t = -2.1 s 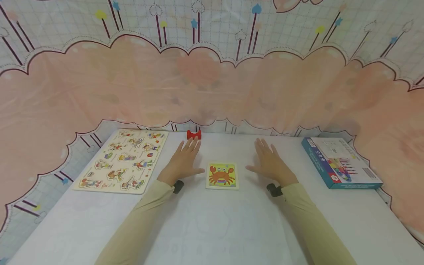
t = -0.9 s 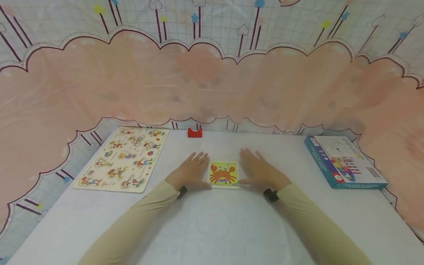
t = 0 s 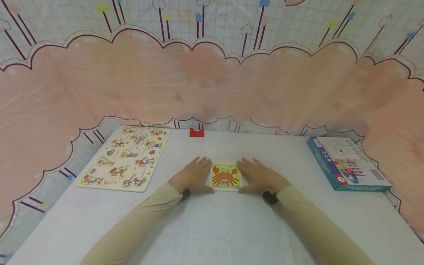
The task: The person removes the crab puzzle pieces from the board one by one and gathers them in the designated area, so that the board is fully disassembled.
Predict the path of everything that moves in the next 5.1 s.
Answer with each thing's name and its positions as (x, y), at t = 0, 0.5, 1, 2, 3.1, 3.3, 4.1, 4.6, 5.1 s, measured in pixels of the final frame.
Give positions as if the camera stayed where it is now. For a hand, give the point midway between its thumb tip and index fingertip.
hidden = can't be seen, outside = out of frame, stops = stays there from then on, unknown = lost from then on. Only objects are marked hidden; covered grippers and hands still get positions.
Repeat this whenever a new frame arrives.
right hand: (232, 177) (232, 171) (230, 168) (226, 169) (226, 168) (226, 169) (226, 169) (221, 169) (218, 169)

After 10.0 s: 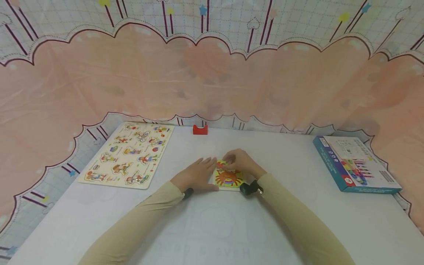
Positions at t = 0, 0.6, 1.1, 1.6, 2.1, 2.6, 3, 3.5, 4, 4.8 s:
yellow puzzle piece with red crab claw: (221, 164) (238, 152) (252, 144) stops
right hand: (218, 165) (235, 153) (249, 143) (252, 145) (253, 145) (252, 144) (253, 142) (236, 152) (222, 166) (221, 169)

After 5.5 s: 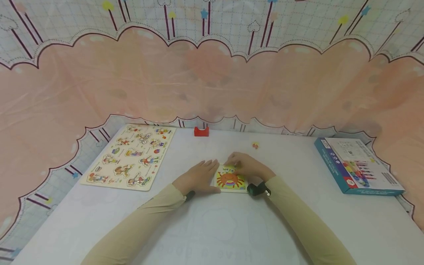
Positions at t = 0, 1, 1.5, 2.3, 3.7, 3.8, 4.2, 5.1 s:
yellow puzzle piece with crab eyes: (229, 169) (229, 169) (229, 168) (229, 167) (263, 150) (265, 149) (270, 144) (268, 144)
right hand: (223, 170) (227, 169) (226, 169) (227, 167) (261, 151) (262, 150) (267, 146) (266, 145)

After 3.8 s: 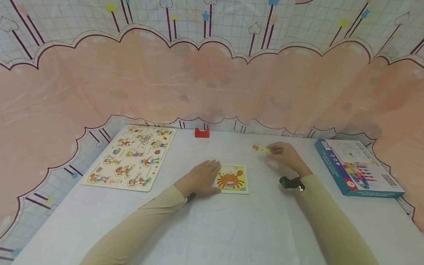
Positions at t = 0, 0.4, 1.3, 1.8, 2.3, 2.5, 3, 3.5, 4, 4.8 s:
right hand: (263, 151) (267, 147) (267, 147) (268, 146) (267, 147) (267, 146) (260, 152) (239, 167) (234, 173) (233, 174)

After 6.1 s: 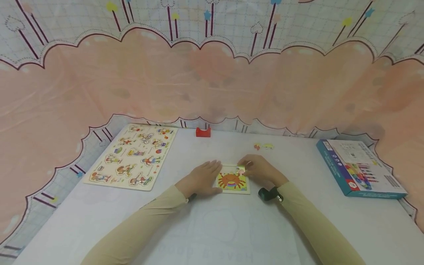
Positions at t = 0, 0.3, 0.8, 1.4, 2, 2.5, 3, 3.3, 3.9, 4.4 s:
yellow puzzle piece with red crab claw: (242, 171) (242, 171) (242, 170) (242, 170) (254, 165) (272, 153) (283, 147) stops
right hand: (236, 170) (236, 170) (237, 170) (237, 170) (250, 164) (268, 153) (279, 147) stops

